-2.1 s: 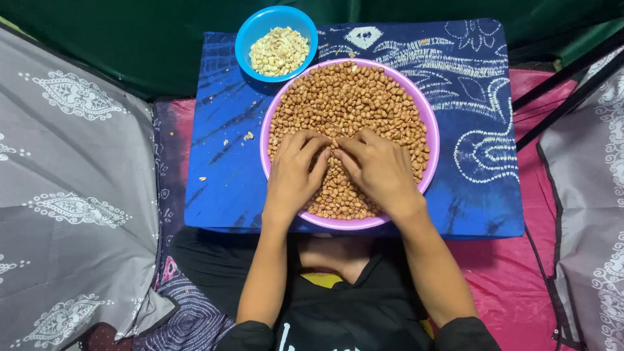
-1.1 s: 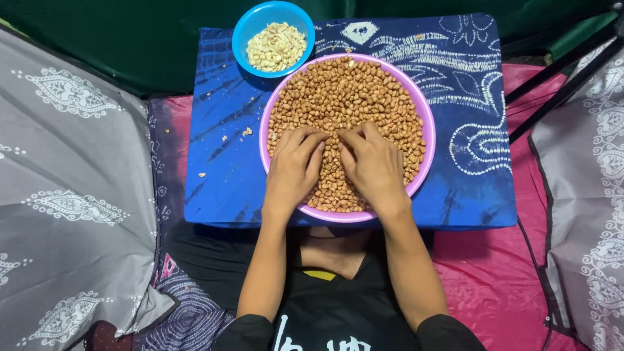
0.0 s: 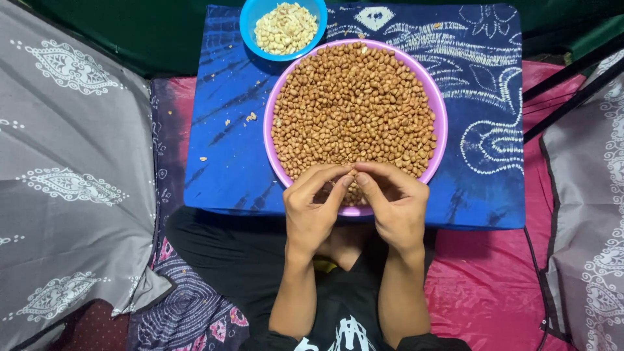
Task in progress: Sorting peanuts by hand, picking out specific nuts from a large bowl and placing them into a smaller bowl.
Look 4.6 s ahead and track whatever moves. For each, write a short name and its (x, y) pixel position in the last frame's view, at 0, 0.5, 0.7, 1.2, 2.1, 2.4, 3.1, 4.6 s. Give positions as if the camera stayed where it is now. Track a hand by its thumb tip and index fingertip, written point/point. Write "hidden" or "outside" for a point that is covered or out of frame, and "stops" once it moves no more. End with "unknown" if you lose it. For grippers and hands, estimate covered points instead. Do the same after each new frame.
peanut: (353, 171) (347, 173) (344, 173) (346, 175) (348, 174) (346, 175) (343, 181) (346, 170)
left hand: (351, 179)/(353, 171) (344, 178)/(346, 170) (340, 178)/(343, 171) (342, 180)/(343, 174) (345, 178)/(348, 171) (343, 179)/(348, 173) (339, 185)/(345, 180) (342, 176)/(351, 171)
right hand: (359, 177)/(358, 166) (355, 178)/(347, 173) (366, 175)/(353, 181) (353, 178)/(347, 174) (357, 176)/(349, 174) (350, 175)/(347, 174) (348, 180)/(342, 180) (354, 171)/(349, 169)

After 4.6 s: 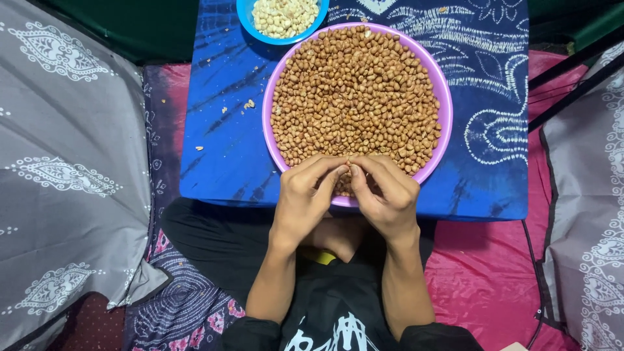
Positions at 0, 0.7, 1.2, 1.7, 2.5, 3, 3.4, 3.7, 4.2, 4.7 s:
right hand: (356, 163)/(351, 161) (368, 156)/(363, 169) (354, 164)/(352, 162) (356, 160)/(352, 161) (357, 160)/(354, 162) (359, 160)/(355, 158) (354, 164)/(353, 162) (354, 165)/(352, 163) (348, 165)/(350, 161) (348, 164)/(350, 160)

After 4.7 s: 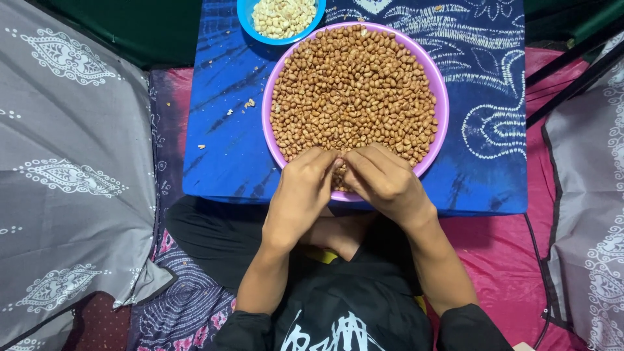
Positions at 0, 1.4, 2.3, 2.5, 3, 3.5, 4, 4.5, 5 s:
left hand: (339, 163)/(343, 160) (340, 155)/(347, 148) (336, 155)/(345, 148) (343, 158)/(348, 149) (340, 158)/(348, 153) (336, 158)/(345, 154) (331, 158)/(344, 151) (335, 157)/(341, 151) (341, 161)/(348, 159)
right hand: (343, 161)/(345, 157) (349, 150)/(348, 149) (347, 152)/(346, 150) (349, 149)/(347, 149) (357, 149)/(349, 153) (354, 155)/(351, 156) (353, 148)/(347, 150) (347, 159)/(342, 150) (356, 153)/(345, 154)

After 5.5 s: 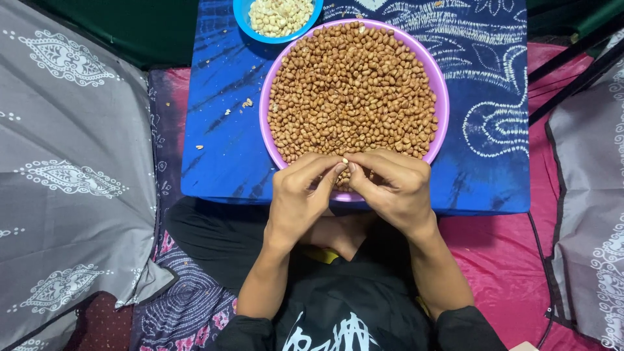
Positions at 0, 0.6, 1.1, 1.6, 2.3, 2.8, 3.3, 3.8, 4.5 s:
right hand: (354, 162)/(349, 163) (354, 166)/(346, 163) (349, 163)/(345, 164) (356, 162)/(339, 159) (349, 164)/(344, 165) (345, 164)/(342, 164) (346, 157)/(342, 159) stops

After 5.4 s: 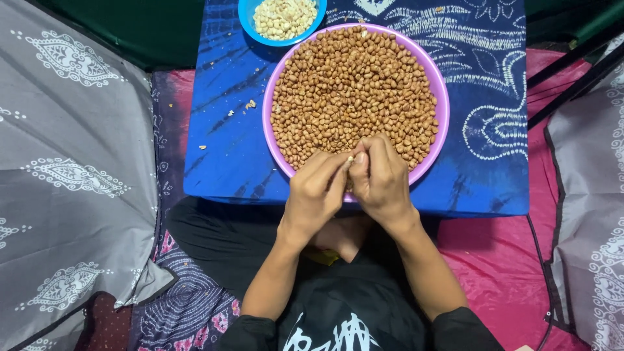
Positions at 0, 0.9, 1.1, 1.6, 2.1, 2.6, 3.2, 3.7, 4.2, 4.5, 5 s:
peanut: (350, 159) (342, 153) (343, 152) (343, 150) (345, 154) (342, 153) (345, 152) (341, 152) (339, 153) (338, 155) (343, 159)
left hand: (347, 162)/(356, 155) (341, 160)/(343, 143) (340, 157)/(342, 152) (340, 155)/(341, 151) (342, 157)/(343, 152) (338, 155)/(341, 149) (338, 153)/(344, 148) (335, 154)/(341, 149) (337, 159)/(340, 148) (335, 157)/(334, 147) (341, 159)/(331, 162)
right hand: (362, 151)/(357, 153) (351, 158)/(349, 154) (350, 155)/(348, 150) (350, 151)/(340, 147) (354, 151)/(344, 149) (345, 153)/(340, 153) (349, 151)/(345, 153) (354, 156)/(345, 154) (344, 159)/(341, 156) (345, 161)/(341, 160) (351, 155)/(343, 156)

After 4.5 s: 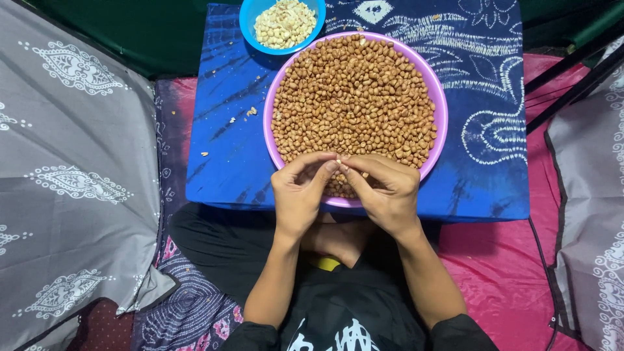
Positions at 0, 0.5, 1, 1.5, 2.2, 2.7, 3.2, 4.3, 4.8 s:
peanut: (338, 161) (344, 165) (339, 169) (343, 165) (340, 171) (343, 174) (333, 171) (344, 172) (336, 173)
left hand: (336, 163)/(334, 153) (341, 165)/(331, 168) (337, 169)/(324, 168) (339, 168)/(328, 158) (341, 173)/(332, 170) (343, 179)/(333, 169) (332, 173)/(328, 170) (345, 180)/(340, 177) (334, 178)/(329, 173)
right hand: (345, 167)/(341, 166) (352, 160)/(344, 161) (365, 148)/(356, 164) (341, 168)/(339, 159) (346, 174)/(345, 171) (350, 169)/(347, 174) (364, 167)/(352, 184) (348, 170)/(343, 172) (359, 169)/(346, 167)

